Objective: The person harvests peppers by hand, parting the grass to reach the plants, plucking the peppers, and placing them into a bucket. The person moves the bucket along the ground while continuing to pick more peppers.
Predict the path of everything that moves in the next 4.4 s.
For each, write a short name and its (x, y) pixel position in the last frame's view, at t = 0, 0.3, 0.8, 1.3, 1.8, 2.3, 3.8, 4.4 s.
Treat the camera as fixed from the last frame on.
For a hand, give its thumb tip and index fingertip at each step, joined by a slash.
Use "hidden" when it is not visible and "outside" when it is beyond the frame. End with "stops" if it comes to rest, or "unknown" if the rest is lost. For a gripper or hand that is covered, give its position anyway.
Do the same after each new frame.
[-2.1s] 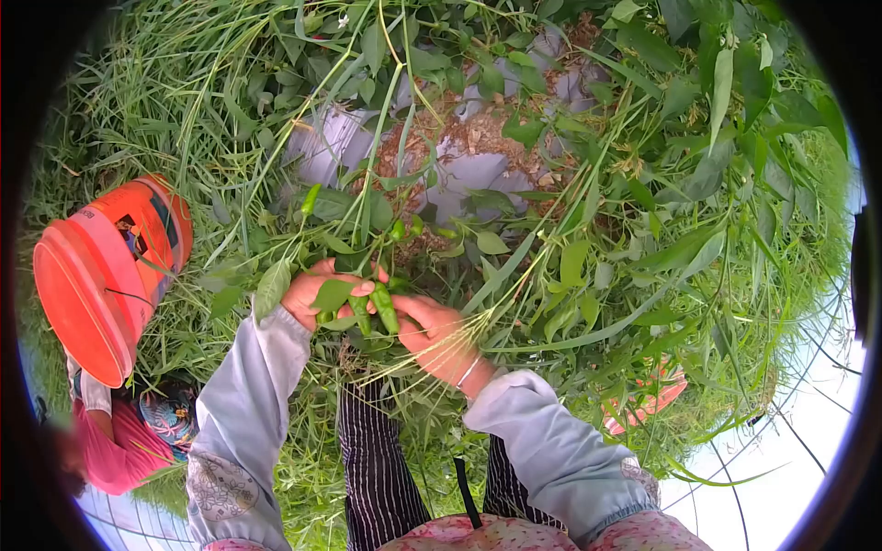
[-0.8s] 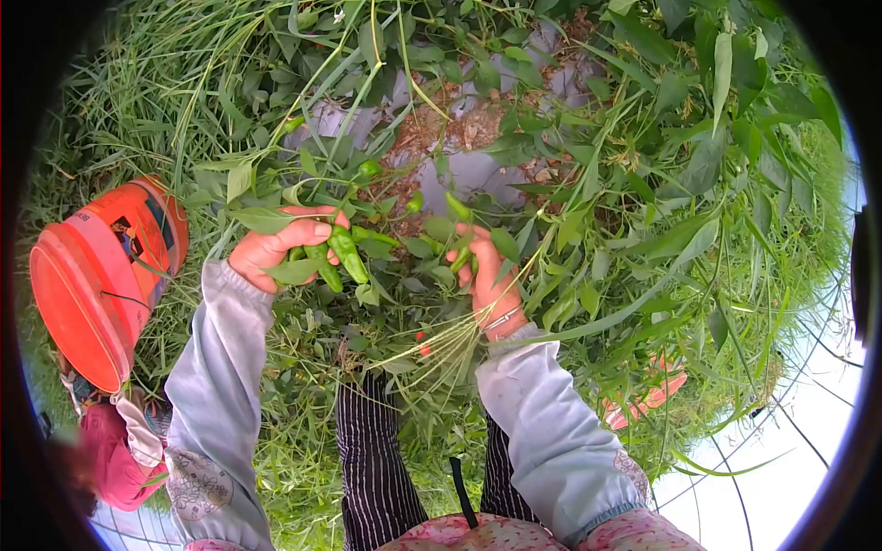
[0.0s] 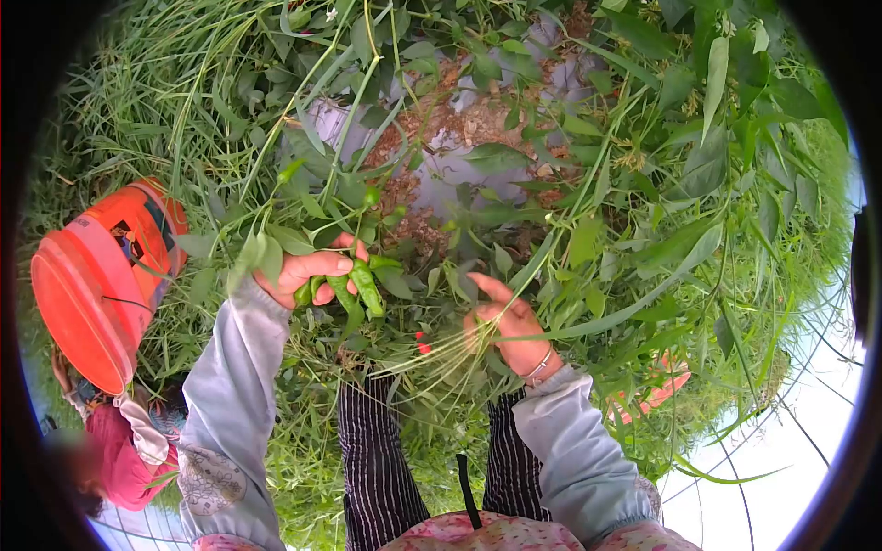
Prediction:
bunch of green peppers: (353, 288) (367, 298) (378, 329) (351, 362) (381, 438) (384, 468) (712, 455) hidden
left hand: (348, 267)/(360, 258) (369, 279)/(377, 270) (397, 318)/(405, 310) (337, 354)/(343, 304) (382, 440)/(364, 413) (405, 474)/(377, 444) (699, 491)/(716, 477) (701, 389)/(754, 339)
right hand: (480, 312)/(469, 281) (402, 286)/(394, 249) (404, 356)/(407, 344) (450, 353)/(419, 360) (392, 400)/(360, 384) (387, 428)/(341, 394) (699, 463)/(704, 443) (688, 406)/(684, 396)

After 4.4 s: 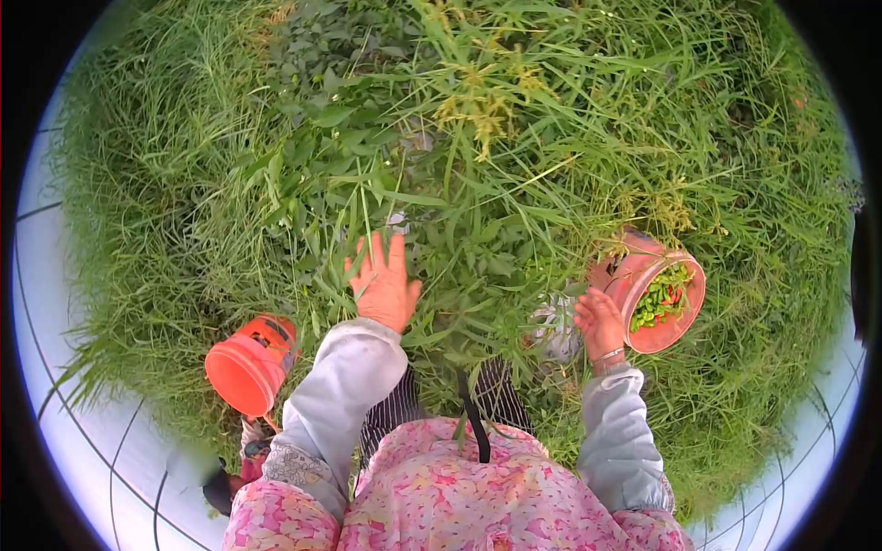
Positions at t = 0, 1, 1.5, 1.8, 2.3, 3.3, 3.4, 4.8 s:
left hand: (409, 281)/(396, 236) (447, 285)/(458, 269) (446, 302)/(447, 292) (390, 315)/(388, 309) (457, 330)/(452, 328) (513, 259)/(504, 270) (536, 255)/(518, 261) (423, 242)/(431, 231)
right hand: (597, 298)/(591, 290) (506, 361)/(492, 341) (507, 297)/(494, 274) (529, 329)/(521, 309) (524, 330)/(518, 318) (517, 302)/(505, 298) (519, 297)/(508, 291) (504, 280)/(496, 279)

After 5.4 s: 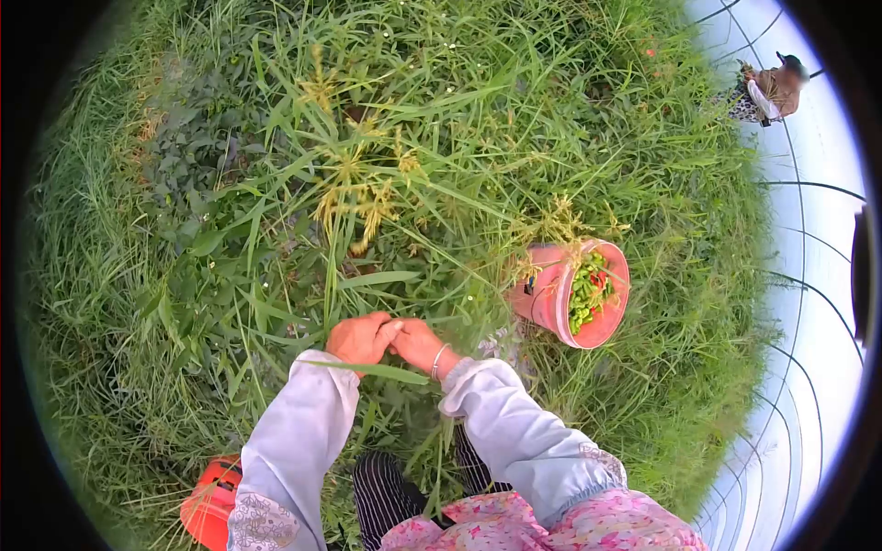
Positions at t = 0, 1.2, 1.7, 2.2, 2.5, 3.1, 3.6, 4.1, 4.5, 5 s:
left hand: (398, 327)/(388, 325) (394, 254)/(388, 266) (449, 218)/(452, 212) (300, 124)/(309, 106) (383, 111)/(380, 109) (455, 211)/(441, 182) (406, 245)/(406, 238) (397, 260)/(395, 253) (412, 261)/(413, 250) (393, 268)/(391, 257)
right hand: (384, 327)/(382, 338) (513, 180)/(500, 170) (557, 211)/(553, 202) (598, 239)/(594, 233) (585, 204)/(580, 193) (510, 227)/(501, 220) (537, 250)/(528, 236) (482, 217)/(470, 210) (501, 248)/(493, 244) (467, 217)/(467, 206)

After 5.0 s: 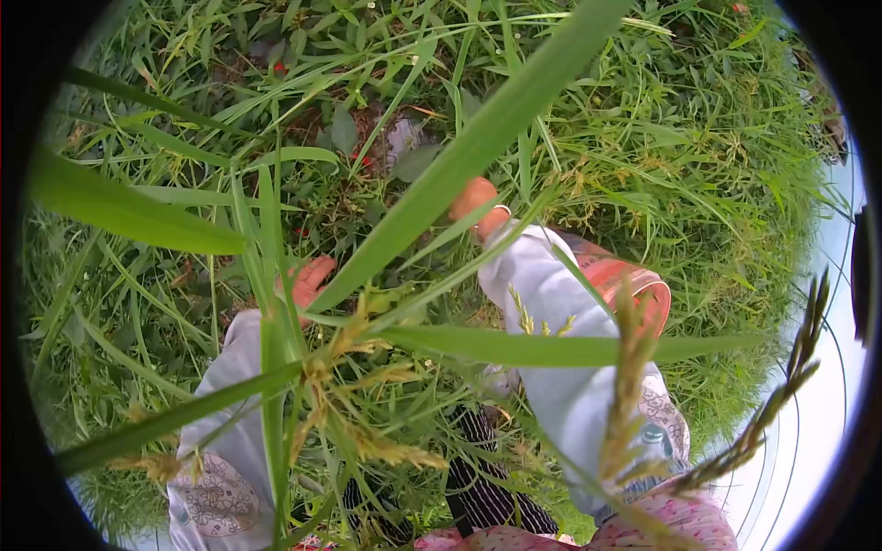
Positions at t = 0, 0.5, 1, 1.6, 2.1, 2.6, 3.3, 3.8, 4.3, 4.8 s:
green pepper: hidden hidden (422, 215) (405, 260) (391, 298) hidden hidden (434, 440) (636, 343) hidden
left hand: (321, 285)/(325, 261) (331, 297)/(350, 276) (346, 283)/(357, 264) (352, 262)/(360, 236) (422, 220)/(419, 222) (393, 213)/(389, 224) (352, 221)/(364, 219) (323, 211)/(338, 214) (295, 167)/(328, 169) (380, 128)/(386, 124)
right hand: (445, 200)/(449, 177) (433, 189)/(442, 177) (421, 197)/(418, 194) (427, 246)/(416, 248) (378, 281)/(379, 258) (414, 303)/(412, 273) (432, 297)/(433, 265) (408, 420)/(392, 409) (646, 334)/(649, 319) (467, 266)/(482, 226)

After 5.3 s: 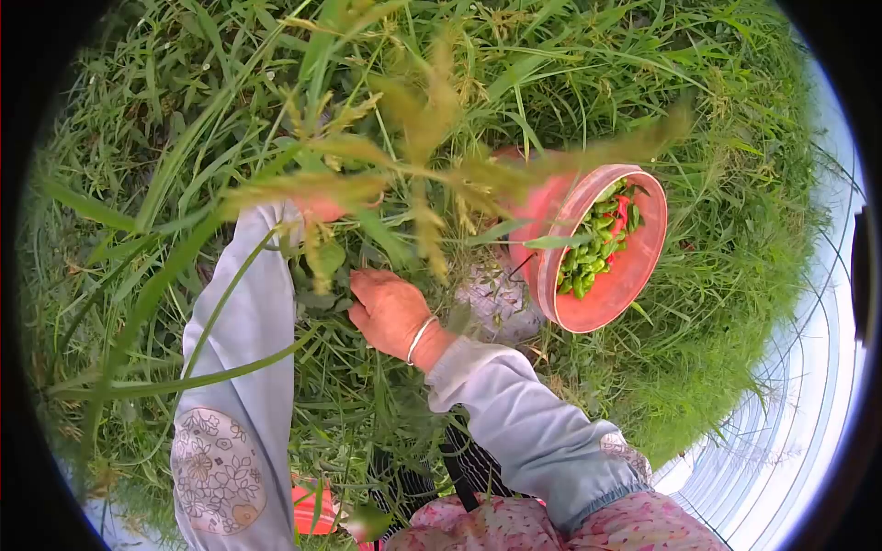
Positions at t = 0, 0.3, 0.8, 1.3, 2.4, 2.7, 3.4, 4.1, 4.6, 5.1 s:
bunch of green peppers: hidden hidden hidden hidden (248, 311) (277, 309) (344, 439) (296, 400) (338, 492) (347, 510)
left hand: (376, 200)/(370, 192) (283, 270)/(277, 246) (256, 324)/(260, 303) (263, 365)/(287, 338) (168, 322)/(199, 292) (175, 332)/(213, 288) (180, 341)/(215, 295) (225, 336)/(245, 305) (248, 345)/(249, 313) (280, 355)/(282, 332)
right hand: (355, 306)/(345, 268) (403, 273)/(391, 256) (337, 342)/(325, 336) (301, 394)/(315, 378) (326, 332)/(310, 325) (298, 331)/(292, 308) (325, 410)/(320, 406) (294, 410)/(299, 391) (343, 479)/(326, 460) (353, 490)/(344, 480)

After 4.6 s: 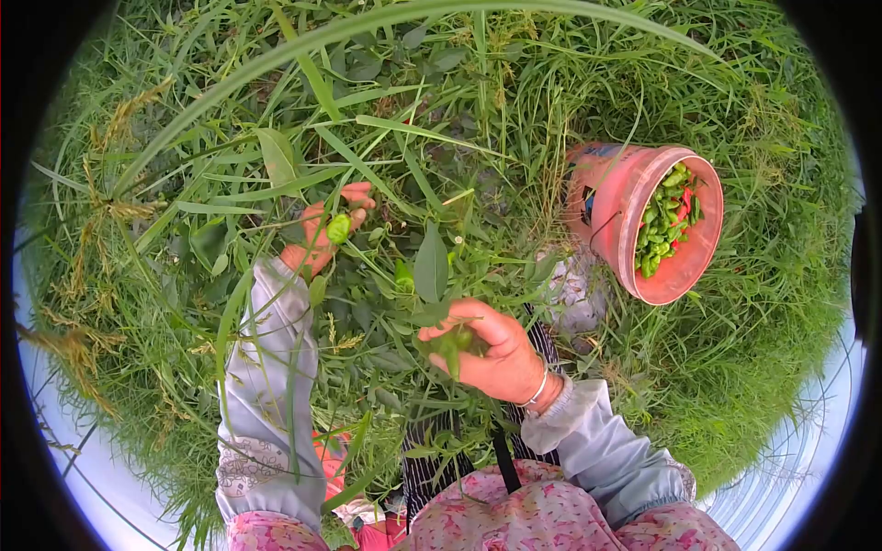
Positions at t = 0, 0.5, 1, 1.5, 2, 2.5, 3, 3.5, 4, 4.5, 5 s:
bunch of green peppers: (452, 344) (461, 364) (466, 333) (469, 311) (472, 293) (538, 290) (625, 250) (600, 303) (611, 298) (598, 326) (663, 249)
left hand: (361, 222)/(370, 195) (383, 250)/(396, 223) (385, 266)/(403, 236) (394, 263)/(411, 240) (389, 259)/(409, 237) (397, 205)/(410, 182) (517, 187)/(524, 160) (558, 329)/(538, 325) (548, 432)/(520, 425) (558, 298)/(557, 273) (431, 262)/(426, 241)
right hand: (439, 360)/(434, 324) (448, 374)/(450, 347) (470, 260)/(467, 253) (429, 299)/(451, 283) (456, 314)/(461, 298) (520, 313)/(502, 275) (625, 227)/(593, 201) (593, 295)/(566, 247) (606, 283)/(602, 252) (596, 321)/(580, 280) (669, 263)/(673, 233)

